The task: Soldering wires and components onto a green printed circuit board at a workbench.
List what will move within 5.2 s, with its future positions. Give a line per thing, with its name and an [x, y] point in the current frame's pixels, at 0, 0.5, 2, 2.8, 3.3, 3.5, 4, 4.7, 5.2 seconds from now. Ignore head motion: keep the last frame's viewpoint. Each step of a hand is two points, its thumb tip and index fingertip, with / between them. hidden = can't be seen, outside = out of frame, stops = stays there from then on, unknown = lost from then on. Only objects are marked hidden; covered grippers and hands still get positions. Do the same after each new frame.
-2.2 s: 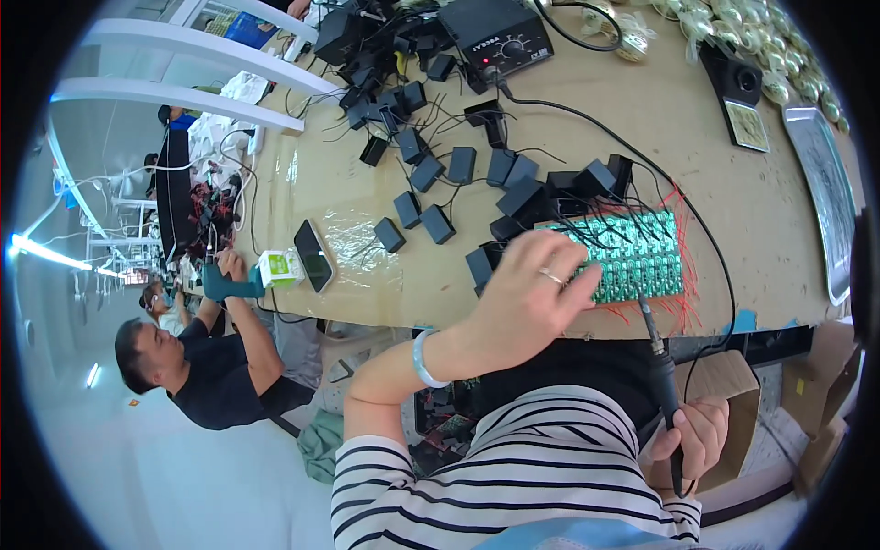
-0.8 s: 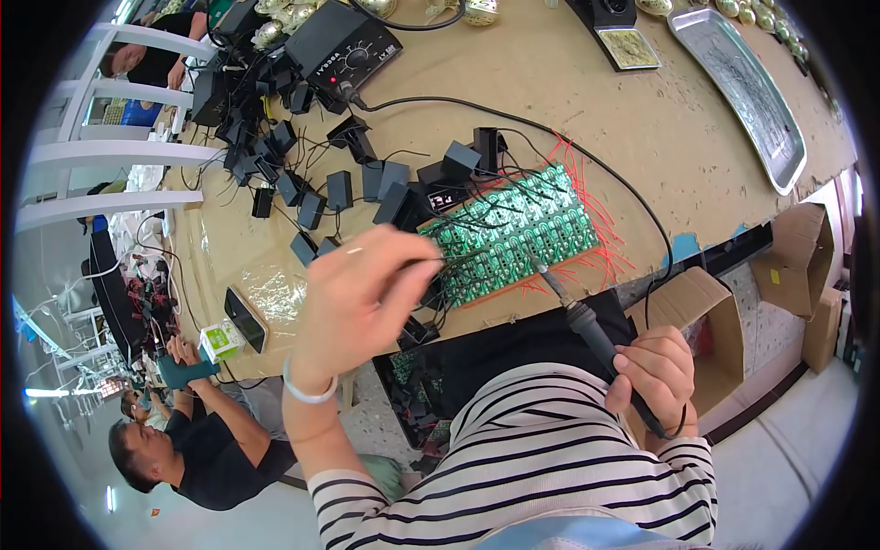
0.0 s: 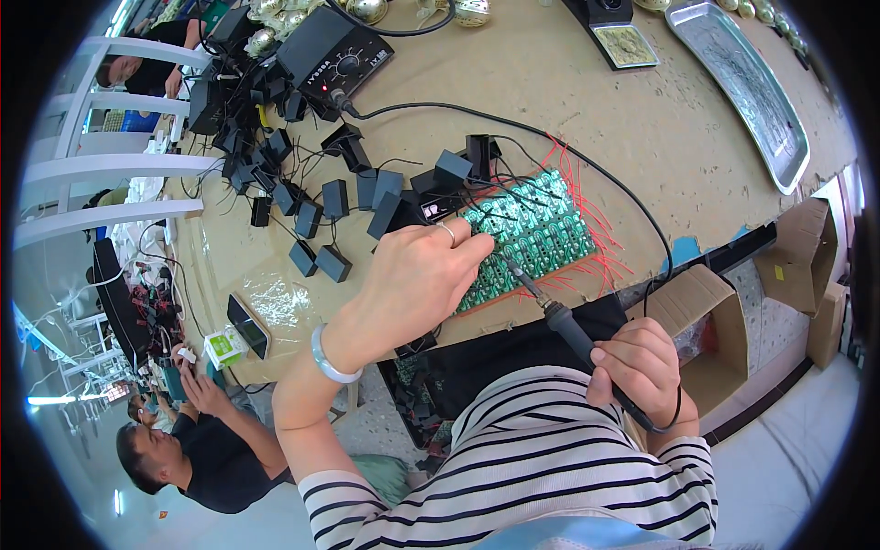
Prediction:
soldering iron: [565, 324] [568, 319] [562, 324] [592, 330] [601, 327] [600, 330] [587, 347] [579, 346] [569, 348]
left hand: [473, 263]/[470, 256] [475, 266]/[472, 259] [481, 270]/[478, 262] [482, 267]/[478, 259] [480, 265]/[478, 258] [480, 264]/[483, 251] [490, 285]/[495, 274] [488, 284]/[495, 269] [482, 285]/[494, 268]
right hand: [599, 356]/[597, 353] [601, 348]/[604, 348] [586, 366]/[593, 360] [609, 383]/[621, 375] [623, 377]/[631, 369] [623, 380]/[631, 372] [614, 385]/[617, 377] [609, 381]/[610, 374] [595, 386]/[599, 383]

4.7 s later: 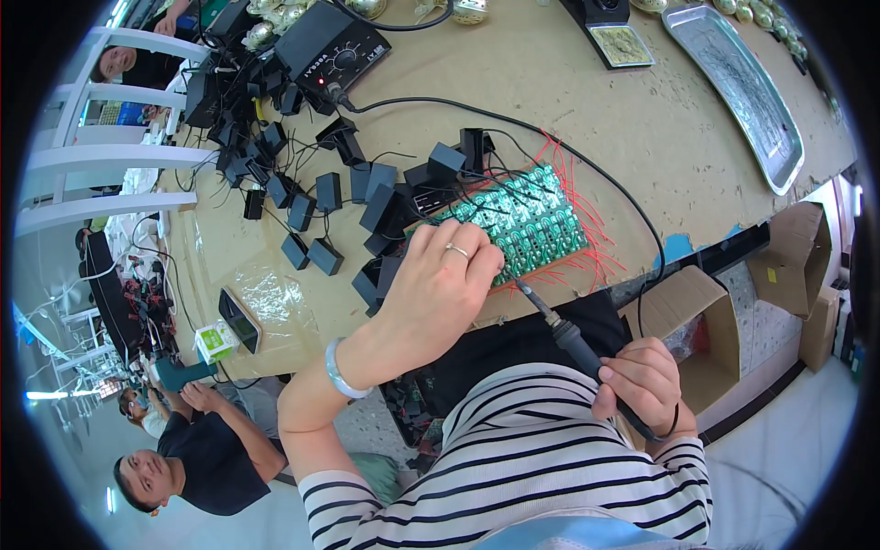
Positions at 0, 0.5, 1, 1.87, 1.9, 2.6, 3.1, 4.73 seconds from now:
soldering iron: [571, 341] [561, 343] [589, 343] [614, 329] [613, 328] [586, 320] [572, 318] [611, 322]
small black box with wires: [325, 256] [325, 256] [325, 256] [325, 256] [325, 256] [304, 206] [406, 199] [417, 203]
left hand: [479, 277]/[487, 263] [474, 279]/[486, 262] [474, 282]/[485, 264] [327, 212]/[308, 179] [328, 216]/[304, 188] [299, 245]/[301, 230] [472, 248]/[484, 235] [467, 248]/[418, 151]
right hand: [601, 377]/[602, 370] [587, 381]/[591, 379] [610, 391]/[616, 384] [630, 373]/[637, 367] [629, 372]/[636, 366] [612, 364]/[618, 357] [602, 354]/[604, 347] [633, 373]/[639, 364]

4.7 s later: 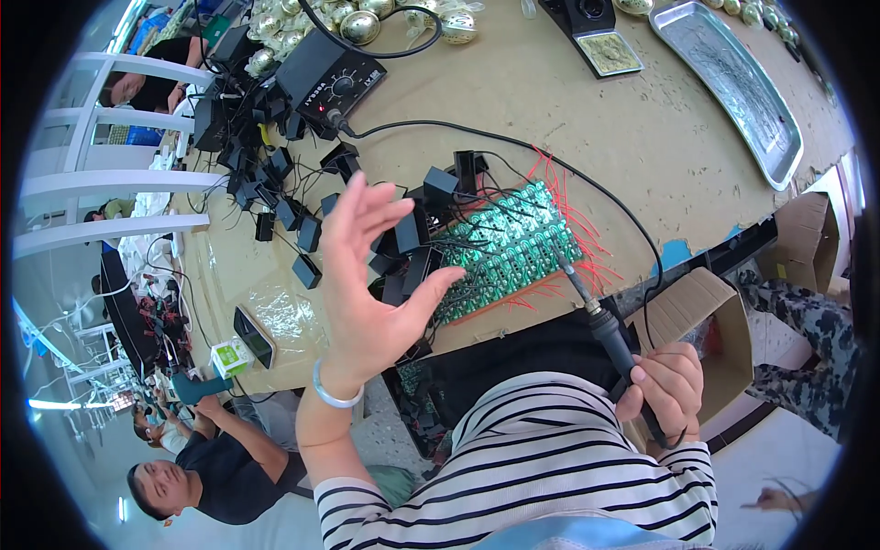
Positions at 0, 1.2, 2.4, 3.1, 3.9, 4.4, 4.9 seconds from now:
soldering iron: [606, 331] [574, 346] [617, 336] [607, 337] [581, 321] [566, 323] [607, 323]
small black box with wires: [411, 228] [428, 222] hidden [429, 222] stops
small black box with wires: [349, 168] [349, 168] [349, 168] [356, 209] hidden hidden hidden
left hand: [462, 268]/[409, 180] [484, 283]/[501, 272] [450, 239]/[434, 230] [290, 170]/[306, 153] [480, 252]/[497, 244] stops
right hand: [629, 380]/[635, 371] [602, 382]/[604, 377] [634, 382]/[642, 374] [628, 383]/[636, 376] [609, 357]/[610, 353] [591, 364]/[594, 361] [630, 373]/[639, 363]

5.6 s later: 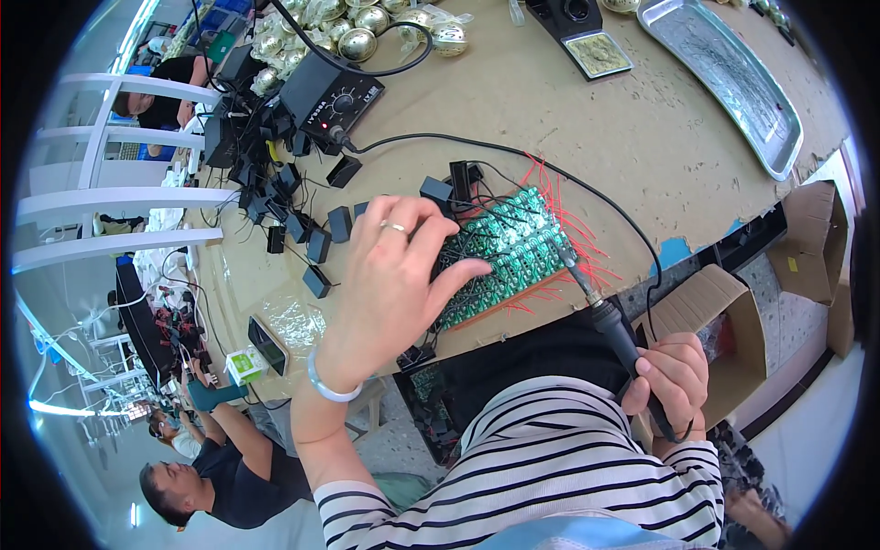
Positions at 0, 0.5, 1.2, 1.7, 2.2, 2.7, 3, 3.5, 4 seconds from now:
soldering iron: [609, 323] [620, 331] [586, 341] [579, 347] [611, 338] [632, 326] [620, 329] [615, 327] [592, 317]
small black box with wires: [362, 210] [362, 210] [362, 210] [362, 210] [362, 210] [362, 210] [366, 216] [373, 227] [382, 240]
left hand: [477, 265]/[451, 235] [476, 257]/[481, 247] [491, 278]/[506, 272] [504, 285]/[507, 271] [502, 286]/[503, 274] [358, 207]/[356, 190] [383, 198]/[384, 188] [383, 202]/[393, 186] [498, 244]/[503, 239]
right hand: [635, 372]/[642, 364] [644, 379]/[651, 371] [618, 376]/[618, 368] [607, 388]/[610, 383] [632, 389]/[641, 376] [656, 373]/[660, 363] [647, 376]/[653, 366] [638, 371]/[646, 362] [623, 352]/[624, 345]

